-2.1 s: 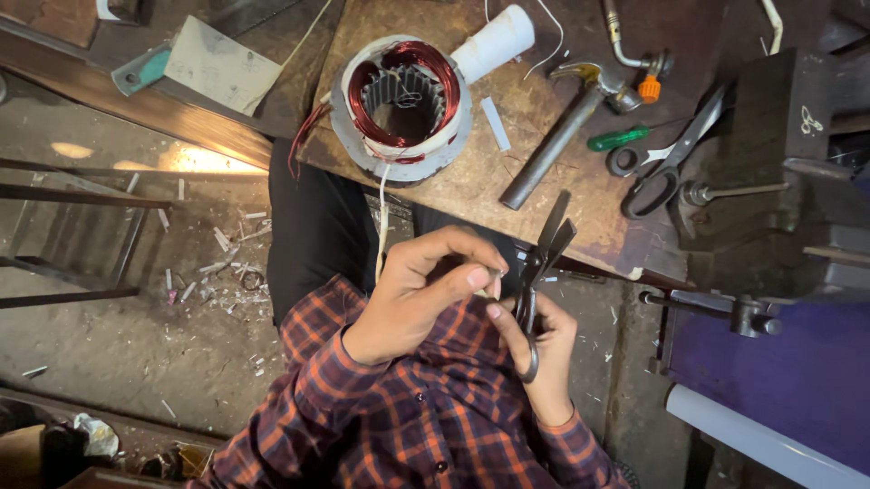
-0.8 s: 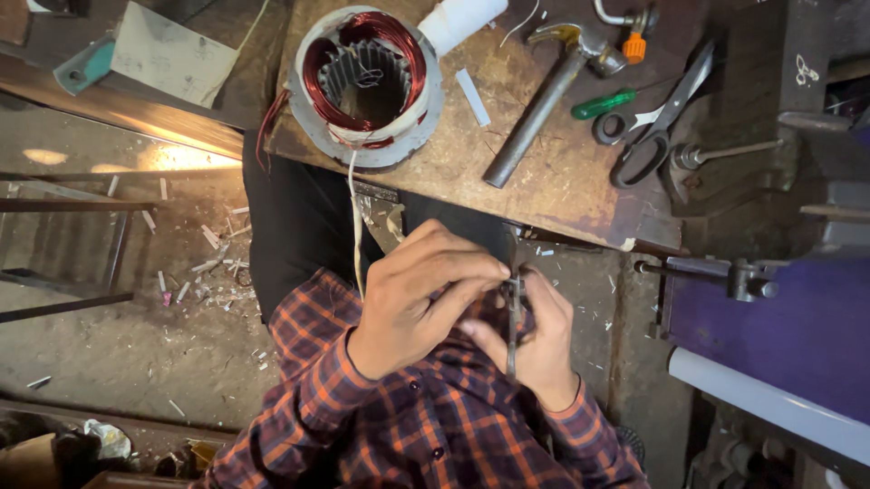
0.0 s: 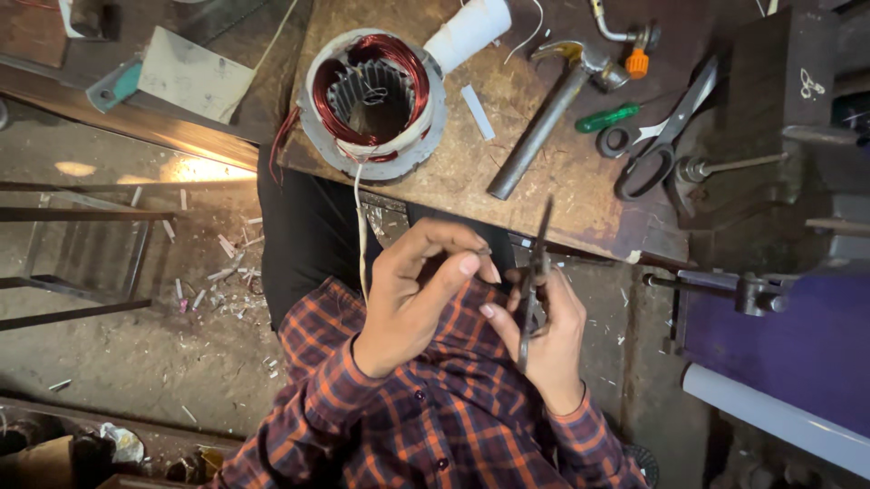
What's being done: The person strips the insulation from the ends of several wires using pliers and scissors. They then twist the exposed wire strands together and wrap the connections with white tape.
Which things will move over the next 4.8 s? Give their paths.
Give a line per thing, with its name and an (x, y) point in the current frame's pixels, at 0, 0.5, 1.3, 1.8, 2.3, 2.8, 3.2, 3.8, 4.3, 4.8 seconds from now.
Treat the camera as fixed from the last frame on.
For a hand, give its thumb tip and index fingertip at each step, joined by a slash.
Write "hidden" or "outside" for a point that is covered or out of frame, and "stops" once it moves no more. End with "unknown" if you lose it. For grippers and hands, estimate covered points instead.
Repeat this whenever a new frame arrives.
dark metal snips: (534, 272) (516, 268) (500, 263) (514, 257) (537, 242) (515, 234) (521, 233) (515, 258) stops
short black wire with cream sleeve: (487, 259) (456, 236) (442, 264) (458, 243) (473, 241) (454, 236) (449, 236) (433, 259) hidden hidden
left hand: (470, 261)/(476, 248) (454, 243)/(454, 231) (453, 237)/(454, 228) (463, 245)/(464, 228) outside/(576, 461) outside (502, 373)/(503, 354) (455, 241)/(454, 227) (463, 244)/(465, 235) (468, 242)/(474, 241)
right hand: (484, 302)/(516, 282) (480, 300)/(517, 281) (474, 305)/(512, 275) (501, 280)/(531, 271) (517, 265)/(537, 266) (505, 262)/(528, 263) (509, 265)/(531, 264) (494, 286)/(525, 279) (510, 273)/(540, 269) (495, 283)/(538, 263)

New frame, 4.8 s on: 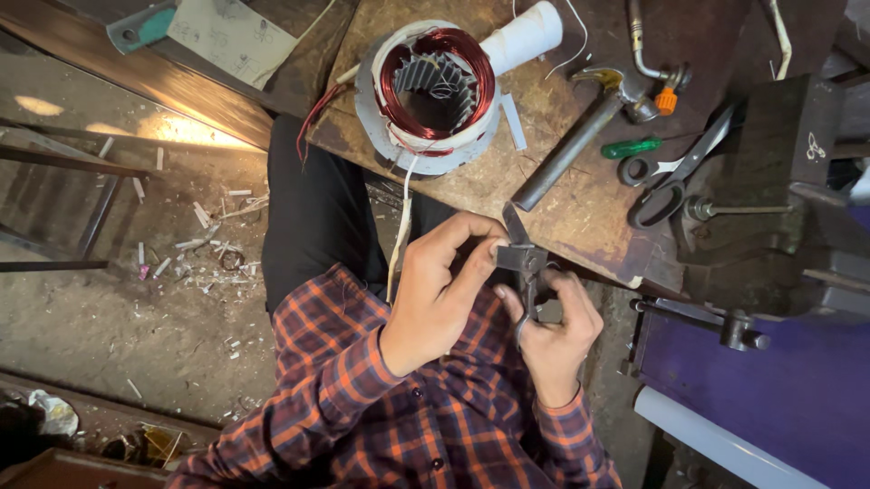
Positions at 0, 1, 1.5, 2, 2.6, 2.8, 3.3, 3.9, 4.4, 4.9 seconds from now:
dark metal snips: (526, 268) (528, 270) (525, 267) (529, 267) (530, 267) (532, 268) (535, 255) (520, 252) stops
short black wire with cream sleeve: hidden (461, 338) (498, 247) hidden hidden hidden (461, 253) (442, 250) (445, 248) (475, 236)
left hand: (497, 242)/(499, 243) (502, 247)/(500, 255) (495, 247)/(499, 239) (500, 250)/(502, 238) (503, 250)/(499, 235) (505, 250)/(504, 233) outside outside outside (533, 325)/(528, 297)
right hand: (498, 288)/(543, 274) (510, 281)/(537, 287) (497, 291)/(538, 275) (502, 286)/(537, 280) (513, 279)/(541, 278) (515, 278)/(538, 279) (513, 277)/(534, 279) (504, 275)/(529, 273) (504, 272)/(528, 274) (509, 277)/(532, 277)

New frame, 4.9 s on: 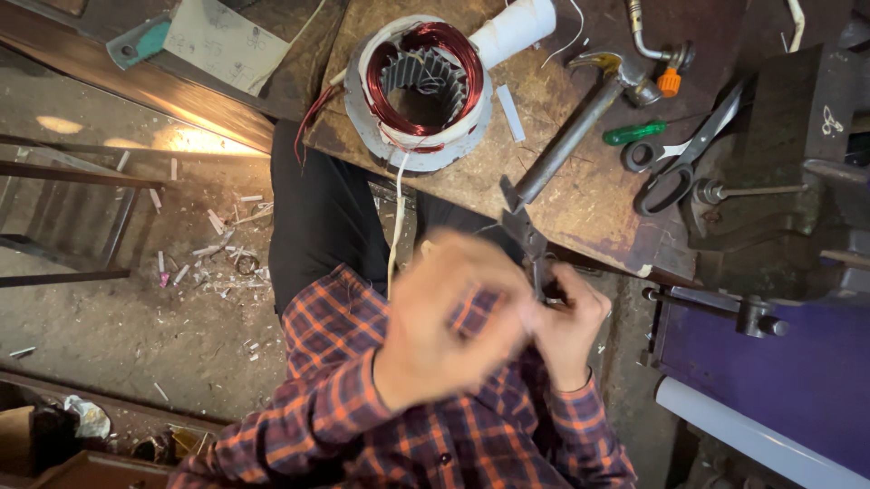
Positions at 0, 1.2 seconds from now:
dark metal snips: (531, 246) (549, 278)
left hand: (531, 322)/(525, 293) (520, 264)/(522, 250)
right hand: (515, 272)/(539, 271) (524, 313)/(547, 303)

